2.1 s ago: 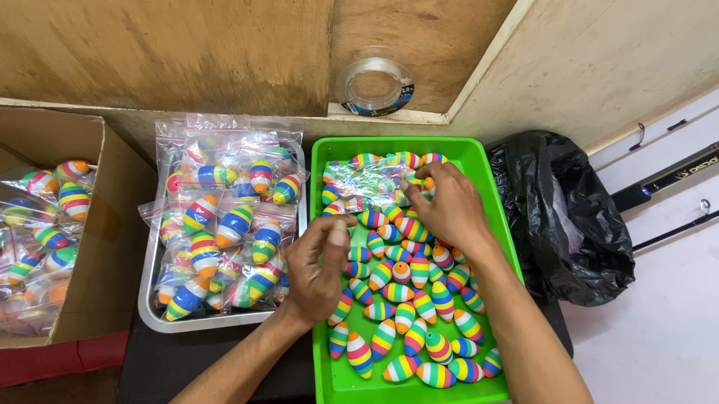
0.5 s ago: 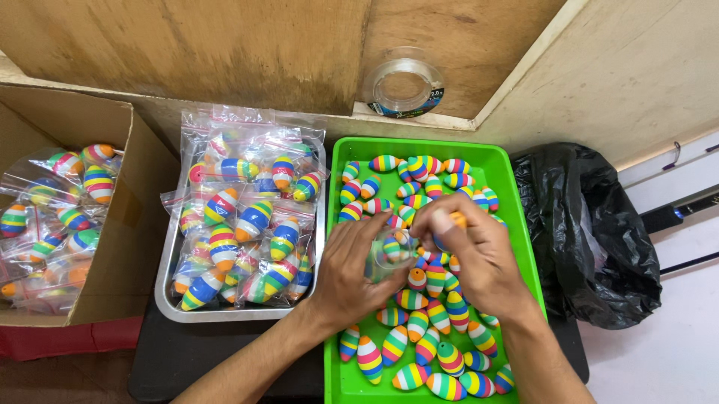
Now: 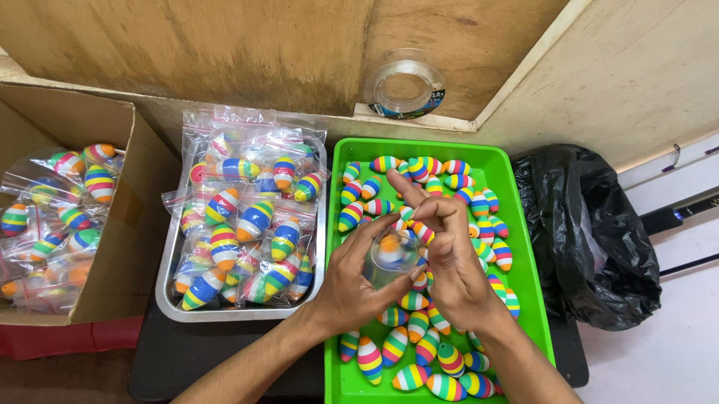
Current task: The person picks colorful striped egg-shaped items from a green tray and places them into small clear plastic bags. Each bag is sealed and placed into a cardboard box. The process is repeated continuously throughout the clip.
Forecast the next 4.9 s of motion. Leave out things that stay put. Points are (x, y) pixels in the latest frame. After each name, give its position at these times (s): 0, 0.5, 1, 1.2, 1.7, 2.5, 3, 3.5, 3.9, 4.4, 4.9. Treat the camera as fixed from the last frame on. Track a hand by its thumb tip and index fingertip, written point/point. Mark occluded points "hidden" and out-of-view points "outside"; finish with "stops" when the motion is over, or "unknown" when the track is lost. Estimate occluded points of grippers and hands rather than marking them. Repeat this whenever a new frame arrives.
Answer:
clear zip bag: (394, 254) (375, 251) (396, 245) (398, 241) (396, 240) (390, 250) (394, 247) (402, 241) (393, 233) (394, 191) (265, 134)
striped egg-shaped float with blue band: (390, 246) (367, 262) (389, 264) (392, 259) (388, 254) (389, 257) (385, 257) (391, 251) (389, 249) (385, 219) (268, 151)
left hand: (415, 274)/(395, 217) (401, 263)/(377, 204) (382, 228)/(381, 222) (380, 225)/(379, 218) (373, 224)/(375, 222) (382, 232)/(394, 233) (371, 233)/(373, 234) (366, 233)/(371, 232) (364, 241)/(356, 208) (414, 321)/(391, 315) (394, 313)/(381, 311)
right hand: (443, 242)/(412, 223) (388, 260)/(393, 253) (424, 228)/(411, 210) (428, 223)/(422, 196) (425, 224)/(425, 191) (394, 238)/(391, 237) (421, 234)/(426, 235) (438, 216)/(442, 222) (417, 222)/(412, 219) (403, 170)/(400, 172) (279, 99)/(301, 88)

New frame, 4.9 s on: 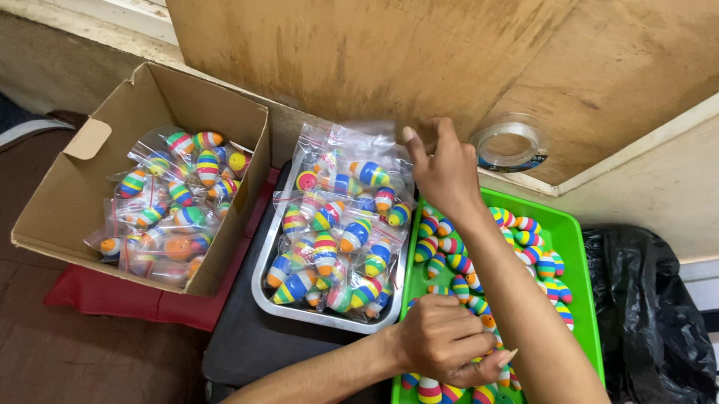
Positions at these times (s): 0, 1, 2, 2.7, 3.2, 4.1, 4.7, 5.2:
clear zip bag: hidden hidden hidden hidden (647, 319) (718, 294) (500, 281) (492, 310)
left hand: (506, 354)/(481, 348) (508, 361)/(482, 356) (521, 337)/(498, 335) (522, 337)/(500, 336) (521, 337)/(501, 337) (516, 317)/(508, 316) (489, 275)/(495, 291) (489, 291)/(482, 292)
right hand: (408, 134)/(423, 127) (367, 192)/(374, 148) (604, 362)/(607, 325) (699, 322)/(682, 310) (664, 322)/(664, 309) outside (528, 279)/(534, 253) (516, 280)/(508, 282)

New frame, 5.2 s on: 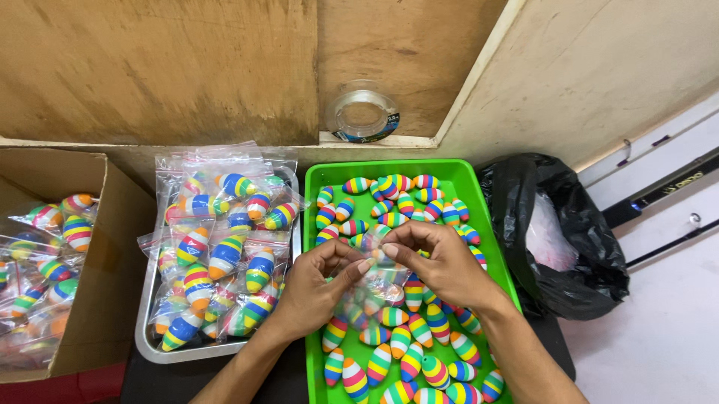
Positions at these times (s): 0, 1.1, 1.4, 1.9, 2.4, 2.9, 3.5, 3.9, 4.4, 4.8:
clear zip bag: (373, 283) (402, 247) (567, 198) (544, 230) hidden hidden hidden hidden hidden hidden
small clear zip bag: hidden hidden hidden hidden hidden (533, 223) (579, 194) (577, 193) (378, 234) (355, 263)
left hand: (367, 265)/(363, 267) (370, 269)/(370, 263) (377, 272)/(377, 268) (378, 269)/(377, 269) (376, 270)/(376, 269) (374, 268)/(375, 268) (373, 270)/(375, 269) (374, 271)/(375, 270) (375, 287)/(349, 222) (352, 254)/(353, 259)
right hand: (385, 247)/(383, 250) (425, 226)/(413, 215) (615, 185)/(619, 179) (538, 231)/(545, 232) (538, 246)/(550, 249) (546, 218)/(527, 207) (602, 188)/(601, 192) (590, 200)/(582, 192) (392, 250)/(395, 240) (366, 244)/(358, 237)

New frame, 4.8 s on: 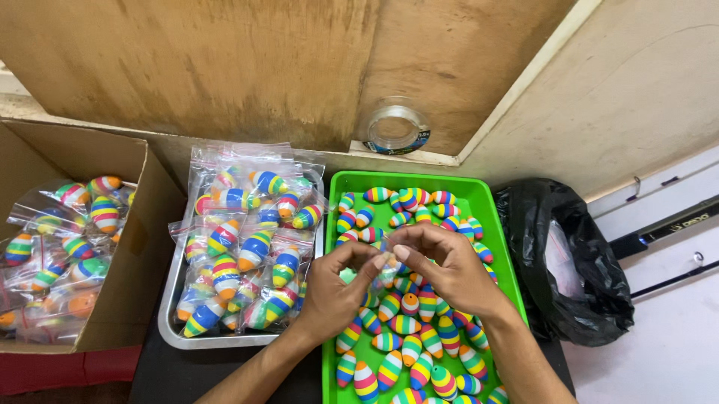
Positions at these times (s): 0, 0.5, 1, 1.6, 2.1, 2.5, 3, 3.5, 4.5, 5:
small clear zip bag: (385, 267) (395, 263) (394, 273) (383, 281) (378, 280) (375, 268) (377, 270) (374, 272) (393, 275) (393, 273)
striped egg-shaped float with orange tip: hidden hidden hidden hidden hidden hidden (424, 241) (396, 258) (393, 280) (393, 278)
left hand: (384, 259)/(382, 263) (384, 260)/(392, 270) (386, 263)/(398, 270) (407, 291)/(400, 260) (406, 286)/(398, 256) (402, 277)/(385, 239) (405, 280)/(391, 244) (402, 279)/(389, 244) (392, 264)/(395, 258) (386, 260)/(389, 256)
right hand: (397, 249)/(388, 243) (429, 236)/(420, 259) (408, 277)/(410, 282) (406, 289)/(391, 280) (402, 287)/(391, 277) (424, 254)/(429, 240) (424, 254)/(421, 229) (405, 264)/(406, 251) (407, 269)/(397, 264) (411, 259)/(410, 250)

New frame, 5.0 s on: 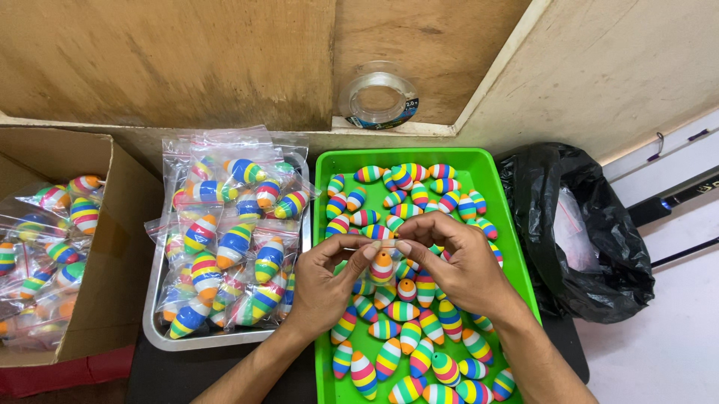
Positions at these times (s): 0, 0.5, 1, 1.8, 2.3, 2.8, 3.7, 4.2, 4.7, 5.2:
small clear zip bag: (382, 263) (379, 266) (380, 267) (381, 273) (375, 265) (371, 268) (384, 257) (293, 352) (204, 361) (204, 366)
striped egg-shaped float with orange tip: (382, 268) (378, 271) (381, 272) (381, 280) (373, 272) (369, 273) (383, 263) (294, 357) (205, 363) (205, 368)
left hand: (372, 249)/(377, 244) (370, 249)/(374, 248) (374, 250)/(379, 246) (374, 254)/(379, 255) (366, 250)/(368, 252) (363, 249)/(366, 249) (365, 252)/(374, 247) (267, 353)/(283, 334) (179, 359)/(199, 349) (179, 364)/(201, 353)
right hand: (400, 246)/(399, 236) (396, 248)/(392, 227) (386, 255)/(387, 252) (384, 258)/(387, 262) (389, 255)/(394, 258) (389, 255)/(401, 262) (405, 232)/(399, 232) (422, 253)/(395, 220) (408, 250)/(386, 227) (409, 250)/(387, 228)

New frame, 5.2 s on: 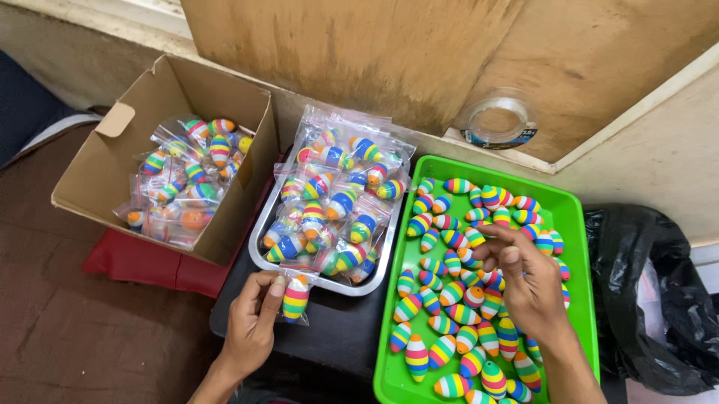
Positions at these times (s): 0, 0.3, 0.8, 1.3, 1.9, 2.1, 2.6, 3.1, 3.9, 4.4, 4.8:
small clear zip bag: (295, 295) (271, 303) (262, 292) stops
striped egg-shaped float with orange tip: (295, 297) (270, 306) (260, 294) stops
small clear zip bag: hidden hidden hidden hidden hidden (648, 285) (579, 243) (493, 248) (488, 251) (482, 253) (469, 238)
left hand: (277, 287)/(290, 287) (256, 300)/(258, 297) (250, 282)/(252, 279) (238, 281)/(235, 270) (210, 305)/(211, 279) (267, 296)/(265, 289) (524, 262)/(531, 224) (493, 239)/(495, 236) (483, 233)/(498, 236) (495, 276)/(499, 234) (492, 256)/(489, 217)
right hand: (510, 250)/(483, 231) (506, 252)/(482, 232) (505, 251)/(480, 238) (651, 247)/(609, 225) (638, 287)/(656, 287) (674, 286)/(669, 266) (602, 240)/(585, 224) (507, 238)/(504, 239) (509, 248)/(492, 245) (519, 248)/(484, 263) (526, 253)/(494, 244)

